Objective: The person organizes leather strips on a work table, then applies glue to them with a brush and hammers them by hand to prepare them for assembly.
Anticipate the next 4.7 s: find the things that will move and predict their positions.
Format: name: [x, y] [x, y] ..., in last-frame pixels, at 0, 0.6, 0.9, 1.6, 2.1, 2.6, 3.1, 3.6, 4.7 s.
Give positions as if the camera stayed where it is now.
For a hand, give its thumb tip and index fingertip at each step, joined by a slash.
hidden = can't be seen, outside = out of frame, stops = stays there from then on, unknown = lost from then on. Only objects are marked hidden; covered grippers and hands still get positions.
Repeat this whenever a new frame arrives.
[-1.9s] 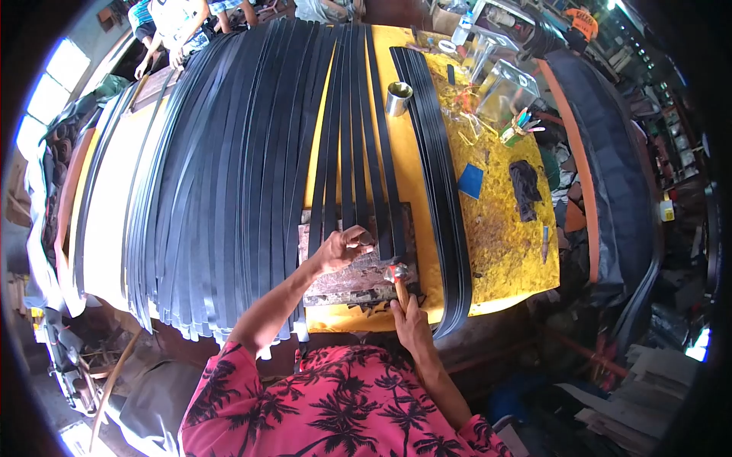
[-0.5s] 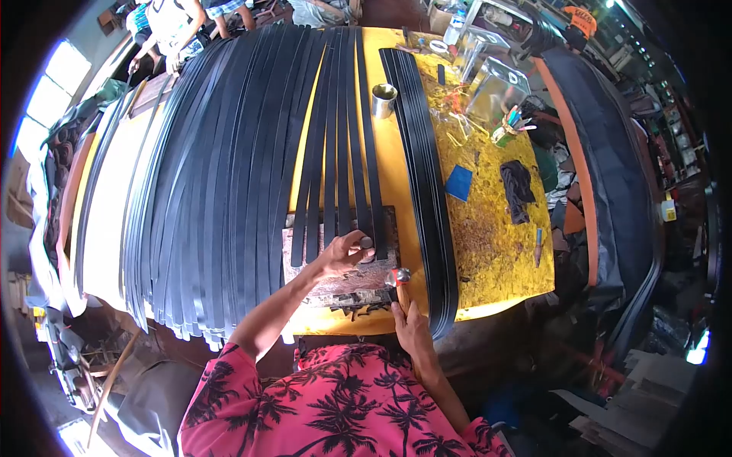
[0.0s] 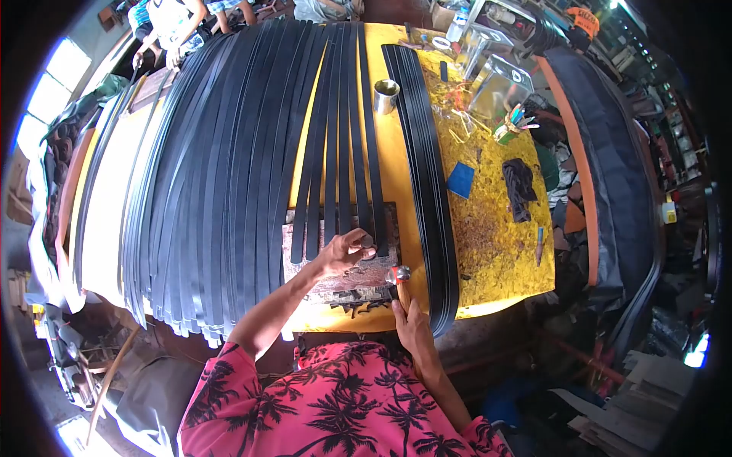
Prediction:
orange-headed hammer with wooden handle: [403, 291] [505, 366] [408, 287] [405, 292] [406, 292] [407, 292] [485, 300] [428, 284] [511, 263]
metal strap-end punch: [367, 244] [364, 259] [361, 261] [373, 264] [382, 239] [383, 241] [381, 257] [379, 257] [488, 267]
left hand: [371, 252]/[368, 245] [366, 268]/[371, 253] [372, 274]/[370, 261] [382, 272]/[379, 264] [389, 247]/[384, 240] [388, 250]/[383, 243] [385, 263]/[387, 249] [386, 266]/[384, 254] [437, 280]/[439, 272]
right hand: [395, 304]/[408, 306] [441, 377]/[436, 327] [393, 299]/[403, 302] [387, 309]/[409, 302] [391, 306]/[410, 311] [393, 304]/[411, 308] [457, 326]/[455, 310] [420, 296]/[428, 300] [428, 221]/[432, 218]

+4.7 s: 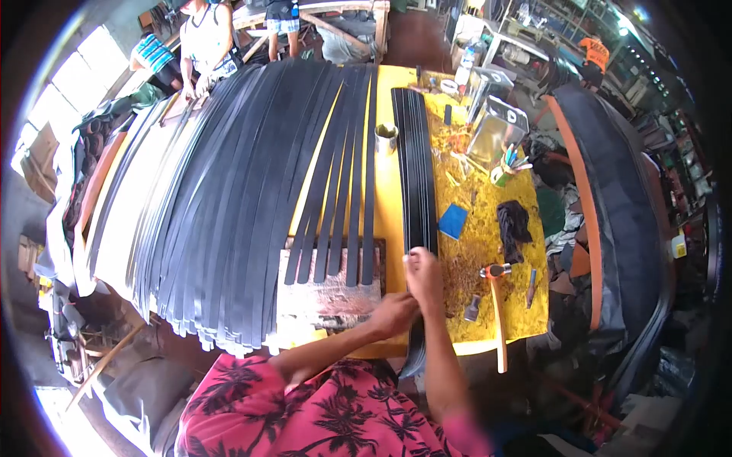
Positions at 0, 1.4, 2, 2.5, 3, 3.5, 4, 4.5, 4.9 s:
bunch of black leather strips: [345, 177] [333, 160] [331, 155] [312, 159] [310, 189] [318, 242] [339, 298] [226, 214] [204, 177]
left hand: [415, 313]/[417, 306] [315, 230]/[313, 231] [315, 212]/[324, 221] [310, 195]/[325, 208] [326, 227]/[345, 240] [324, 284]/[344, 294] [293, 189]/[337, 197] [191, 93]/[211, 100] [195, 85]/[210, 88]
right hand: [408, 257]/[413, 254] [319, 235]/[339, 233] [314, 223]/[333, 221] [292, 243]/[317, 223] [309, 320]/[327, 314] [310, 378]/[328, 370] outside/[351, 446] [249, 440]/[253, 431] [220, 411]/[227, 408]

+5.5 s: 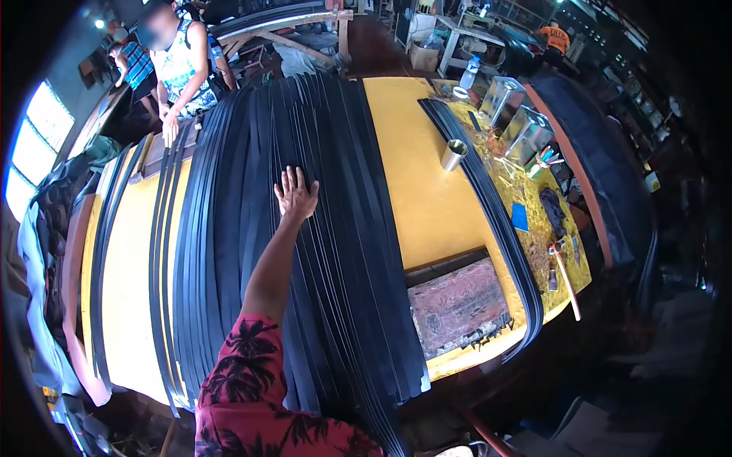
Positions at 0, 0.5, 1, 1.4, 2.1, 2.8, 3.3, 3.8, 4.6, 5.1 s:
bunch of black leather strips: [318, 234] [318, 230] [332, 253] [332, 253] hidden hidden hidden hidden hidden hidden
bunch of black leather strips: [494, 211] [494, 211] [494, 211] [494, 211] [487, 219] [496, 230] [497, 234] [518, 241] [495, 169] [425, 211]
left hand: [315, 183]/[296, 168] [329, 233]/[312, 213] [346, 280]/[323, 257] [379, 383]/[355, 369] [377, 382]/[355, 370] [425, 359]/[401, 354] [518, 325]/[513, 320] [532, 225]/[542, 224] [662, 192]/[648, 173] [461, 175]/[444, 162]
right hand: outside [360, 395]/[360, 390] [397, 426]/[398, 425] [477, 406]/[471, 405] [528, 328]/[539, 320] [550, 321]/[548, 318] [554, 319]/[551, 317] [580, 359]/[580, 355] [537, 380]/[535, 373] [499, 332]/[494, 327]

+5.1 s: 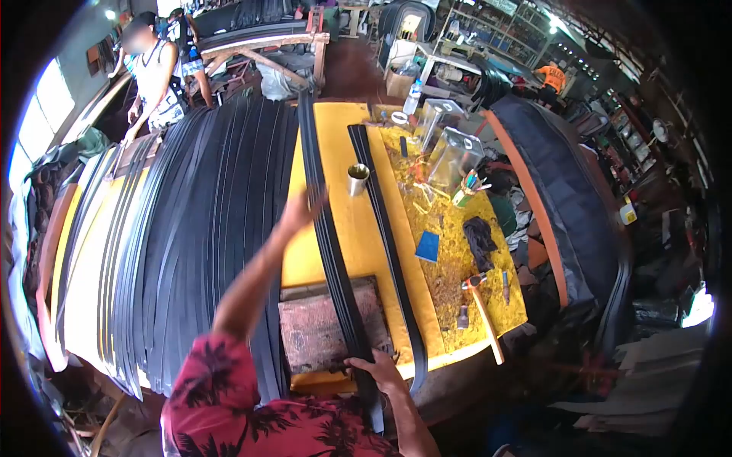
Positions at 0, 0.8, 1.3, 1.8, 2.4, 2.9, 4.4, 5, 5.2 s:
bunch of black leather strips: [326, 234] [312, 235] [310, 228] [315, 220] [315, 222] stops
left hand: [326, 199]/[315, 186] [324, 293]/[338, 296] [321, 285]/[331, 287] [313, 263]/[323, 268] [312, 272]/[317, 278] [303, 273]/[305, 283] [331, 343]/[321, 312] [314, 342]/[303, 315] [361, 331]/[359, 318]
right hand: [352, 361]/[351, 356] [368, 326]/[363, 321] [352, 325]/[341, 328] [326, 299]/[327, 292] [342, 299]/[345, 294] [347, 298]/[352, 292] [355, 325]/[368, 310] [449, 339]/[458, 336] [458, 317]/[470, 313]

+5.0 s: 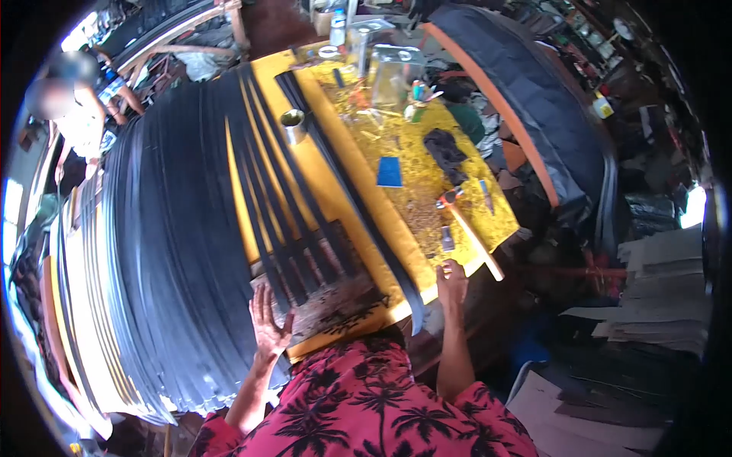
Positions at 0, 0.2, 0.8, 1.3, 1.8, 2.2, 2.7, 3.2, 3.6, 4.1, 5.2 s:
orange-headed hammer with wooden handle: [464, 226] [464, 226] [464, 226] [460, 216] [457, 227] [345, 318] [335, 326] [334, 326] [324, 332] [296, 336] [347, 313]
metal strap-end punch: [447, 239] [448, 235] [424, 257] [338, 297] [255, 312] [273, 299] [276, 299] [278, 300] [278, 307] [278, 318] [291, 290]
left hand: [293, 311]/[271, 288] [334, 286]/[327, 273] [430, 252]/[430, 249] [335, 291]/[336, 287] [261, 310]/[260, 306] [280, 303]/[279, 298] [284, 305]/[282, 299] [285, 307]/[282, 300] [283, 318]/[283, 307] [282, 322]/[283, 308] [300, 296]/[296, 292]
right hand: [437, 267]/[445, 261] [441, 240]/[453, 233] [424, 262]/[436, 239] [456, 224]/[469, 215] [447, 229]/[453, 239] [342, 329]/[356, 333] [329, 335]/[345, 336] [331, 335]/[344, 336] [322, 344]/[338, 338] [297, 346]/[308, 335] [336, 331]/[354, 315]

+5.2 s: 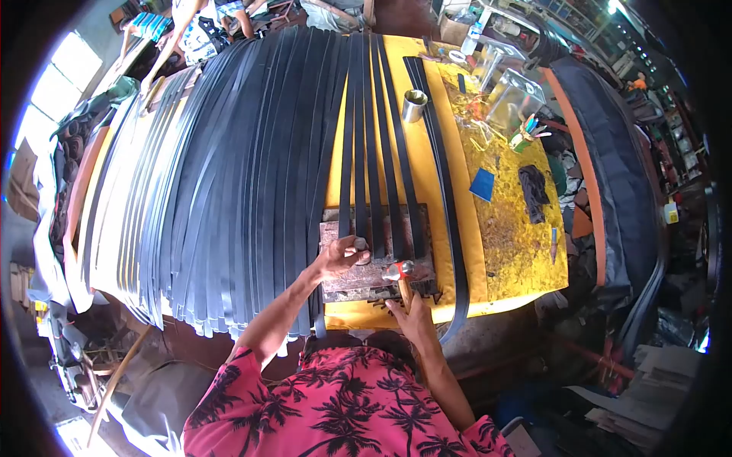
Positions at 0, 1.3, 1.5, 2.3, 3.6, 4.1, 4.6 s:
orange-headed hammer with wooden handle: [405, 290] [403, 282] [505, 347] [419, 280] [507, 300] [438, 280] [437, 283]
metal strap-end punch: [360, 247] [361, 260] [360, 262] [381, 241] [380, 253] [391, 261] [400, 241]
left hand: [367, 255]/[364, 250] [363, 268]/[366, 256] [364, 270]/[364, 260] [386, 249]/[383, 244] [381, 263]/[383, 249] [396, 261]/[394, 254] [406, 247]/[402, 242]
right hand: [388, 303]/[408, 296] [397, 297]/[408, 293] [430, 337]/[441, 311] [413, 286]/[421, 289] [463, 310]/[460, 298] [428, 285]/[436, 285] [432, 289]/[439, 295]

